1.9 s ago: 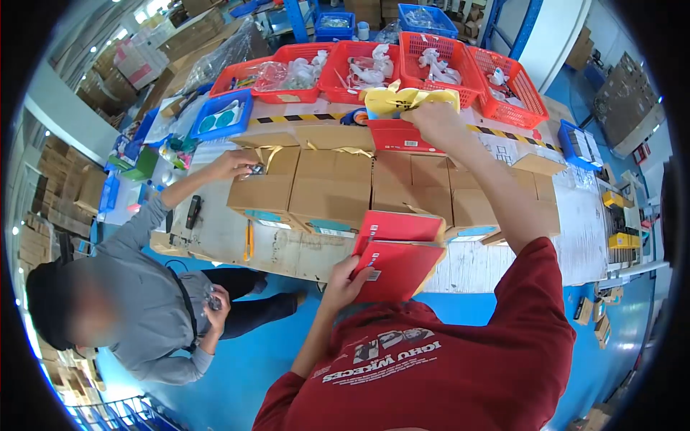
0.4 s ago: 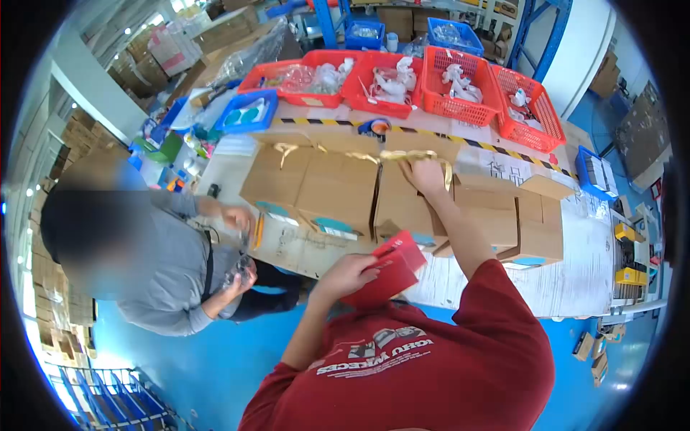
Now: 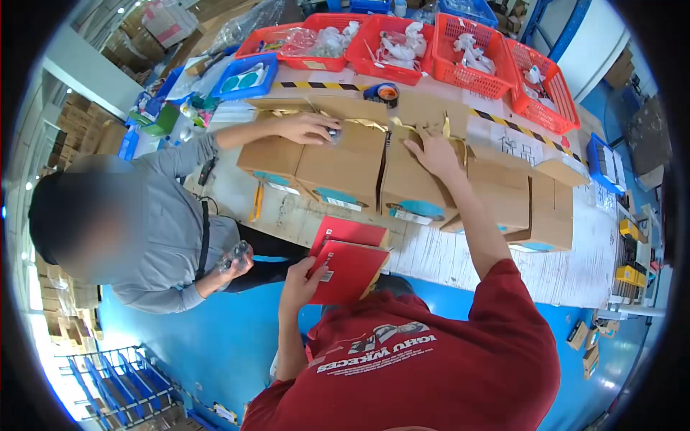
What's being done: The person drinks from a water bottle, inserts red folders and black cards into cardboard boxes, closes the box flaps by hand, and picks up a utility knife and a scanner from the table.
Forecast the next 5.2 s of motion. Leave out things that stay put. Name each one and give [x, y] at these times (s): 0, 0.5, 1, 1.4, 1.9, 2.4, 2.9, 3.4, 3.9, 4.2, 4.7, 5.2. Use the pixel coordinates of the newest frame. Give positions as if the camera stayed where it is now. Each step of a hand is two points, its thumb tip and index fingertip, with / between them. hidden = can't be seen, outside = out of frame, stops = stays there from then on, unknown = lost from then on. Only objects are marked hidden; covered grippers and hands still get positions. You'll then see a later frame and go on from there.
red folder with gold ribbon: [354, 233] [325, 226] [349, 220] [525, 192] [524, 134] [523, 126] [505, 138] [497, 142] hidden hidden hidden hidden
red folder with gold ribbon: [348, 273] [333, 273] [373, 266] [390, 267] [526, 246] [532, 229] [532, 227] [529, 225] [526, 228] [526, 233] [598, 199] [569, 168]
left hand: [326, 271]/[322, 273] [302, 275]/[303, 276] [320, 279]/[328, 275] [358, 287]/[365, 285] [509, 241]/[508, 243] [516, 212]/[513, 221] [517, 212]/[514, 221] [514, 213]/[514, 222] [512, 215]/[511, 223] [508, 226]/[507, 232] [568, 230]/[569, 205] [568, 235]/[572, 216]
right hand: [414, 142]/[422, 136] [415, 141]/[423, 134] [413, 268]/[437, 237] [561, 201]/[561, 188] [538, 117]/[528, 109] [526, 108]/[518, 99] [519, 136]/[517, 134] [512, 141]/[512, 140] [516, 155]/[513, 146] [556, 157]/[550, 143] [614, 215]/[619, 198] [581, 159]/[575, 150]

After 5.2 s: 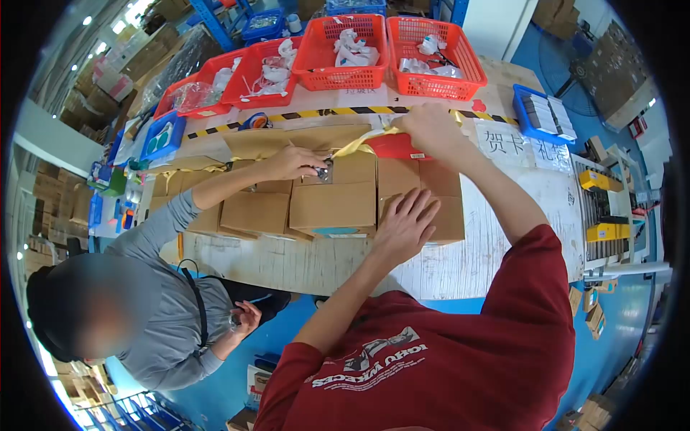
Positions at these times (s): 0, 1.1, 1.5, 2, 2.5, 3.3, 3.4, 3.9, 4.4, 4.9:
stack of black POIZON cards: hidden hidden hidden hidden hidden hidden hidden [538, 99] [535, 96] [546, 176]
left hand: [434, 228]/[436, 203] [432, 231]/[435, 207] [427, 228]/[428, 210] [346, 335]/[349, 326] [372, 380]/[370, 375] [443, 352]/[437, 343] [449, 350]/[442, 342] [461, 345]/[455, 345] [468, 333]/[461, 331] [525, 268]/[512, 247]
right hand: [419, 126]/[409, 118] [420, 160]/[418, 156] [428, 164]/[423, 154] [462, 201]/[465, 190] [470, 201]/[472, 189] [540, 98]/[538, 92] [536, 97]/[534, 93] [535, 96]/[534, 95] [532, 92]/[533, 92] [562, 165]/[560, 162]

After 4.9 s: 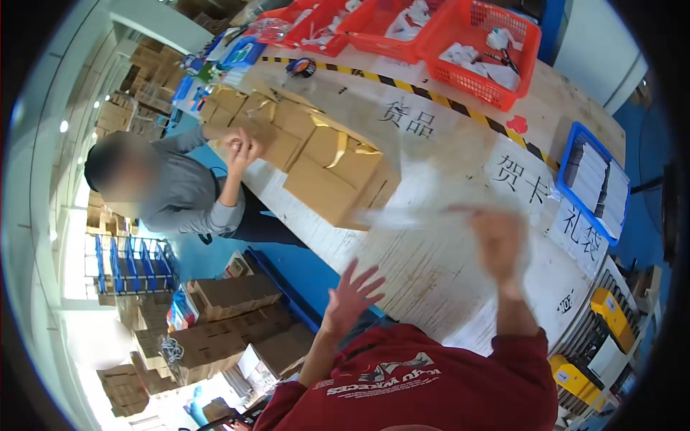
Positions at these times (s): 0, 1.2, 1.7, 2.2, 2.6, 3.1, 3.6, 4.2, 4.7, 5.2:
stack of black POIZON cards: [415, 218] [259, 298] [255, 299] [248, 297] [245, 294] [237, 282] [222, 293] [185, 271] [183, 256] [157, 261]
black POIZON card: hidden [319, 123] [316, 123] [349, 139] hidden hidden hidden hidden hidden hidden
black POIZON card: hidden hidden hidden hidden hidden hidden [201, 271] [285, 106] [275, 103] hidden
left hand: [331, 288]/[361, 267] [247, 307]/[274, 295] [243, 311]/[268, 293] [236, 309]/[263, 286] [233, 302]/[257, 278] [227, 291]/[252, 277] [211, 289]/[234, 285] [178, 282]/[196, 265] [170, 255]/[190, 238] [151, 269]/[155, 250]
right hand: [475, 228]/[471, 220] [328, 129]/[319, 114] [324, 131]/[320, 119] [348, 143]/[349, 138] [328, 148]/[333, 138] [208, 258]/[193, 225] [200, 265]/[201, 256] [289, 104]/[294, 99] [278, 114]/[279, 99] [188, 151]/[190, 140]

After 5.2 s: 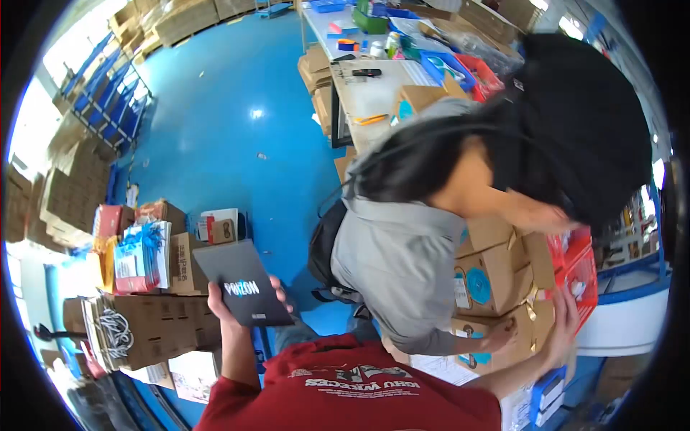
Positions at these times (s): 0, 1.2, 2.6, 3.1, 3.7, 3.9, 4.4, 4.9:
stack of black POIZON cards: [243, 284] [240, 140] [379, 88] [398, 100] stops
black POIZON card: hidden [290, 51] [516, 208] [510, 203] [514, 203] [511, 207] [512, 188] hidden
left hand: [208, 280]/[254, 258] [219, 120]/[254, 128] [374, 70]/[393, 97] [396, 81]/[411, 110] stops
right hand: [555, 305]/[557, 289] [311, 71]/[310, 62] [522, 221]/[528, 220] [517, 223]/[521, 215] [522, 215]/[523, 210] [519, 219]/[520, 218] [509, 199]/[517, 194] [503, 210]/[511, 202]

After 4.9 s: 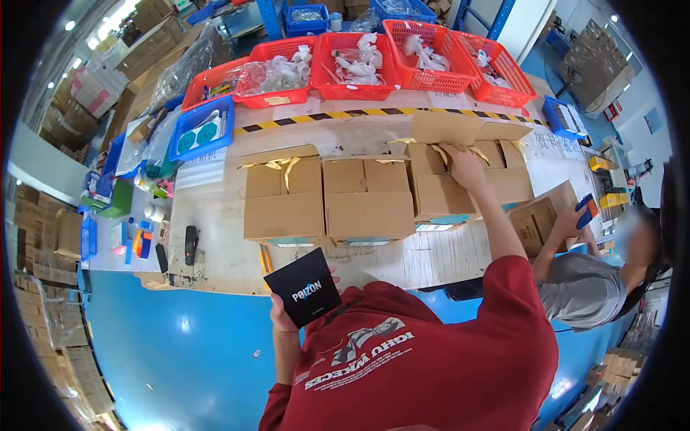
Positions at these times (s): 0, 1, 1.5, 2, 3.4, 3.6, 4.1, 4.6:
stack of black POIZON cards: [303, 288] [287, 302] [284, 301] [290, 295] [277, 150] hidden hidden hidden
black POIZON card: hidden [365, 146] [349, 153] hidden hidden hidden hidden hidden
left hand: [272, 292]/[314, 260] [262, 306]/[299, 273] [257, 308]/[291, 274] [259, 301]/[297, 267] [252, 311]/[277, 277] [255, 306]/[280, 272] [241, 233]/[234, 216] [250, 171]/[250, 172]
right hand: [452, 159]/[444, 144] [382, 155]/[379, 147] [360, 164]/[355, 149] [346, 182]/[341, 158] [282, 170]/[278, 153] [282, 171]/[277, 152] [286, 175]/[288, 159] [289, 168]/[294, 156]

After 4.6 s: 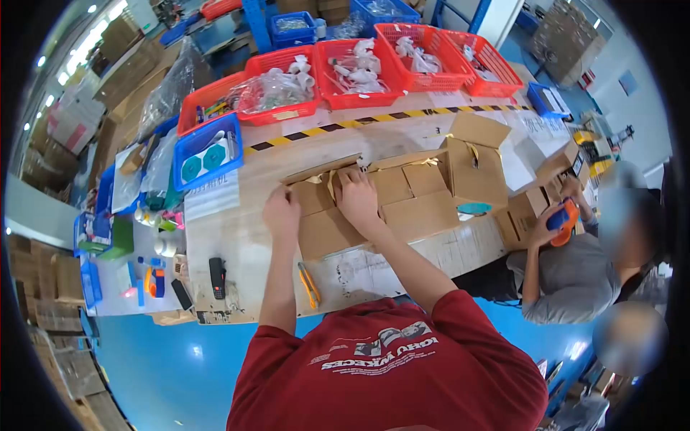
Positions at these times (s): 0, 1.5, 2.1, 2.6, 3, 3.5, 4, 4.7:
cardboard box: [412, 199] [394, 201] [413, 201] [401, 202] stops
left hand: [297, 193]/[294, 194] [388, 173]/[382, 171] [440, 190]/[437, 178] [467, 141]/[464, 118] [454, 138]/[449, 131] [461, 143]/[458, 140] [483, 183]/[479, 171] [435, 239]/[435, 223]
right hand: [339, 186]/[341, 173] [416, 178]/[415, 176] [501, 153]/[508, 144] [509, 158]/[506, 158] [486, 153]/[482, 150] [492, 153]/[489, 149] [497, 152]/[496, 144] [493, 192]/[491, 184]

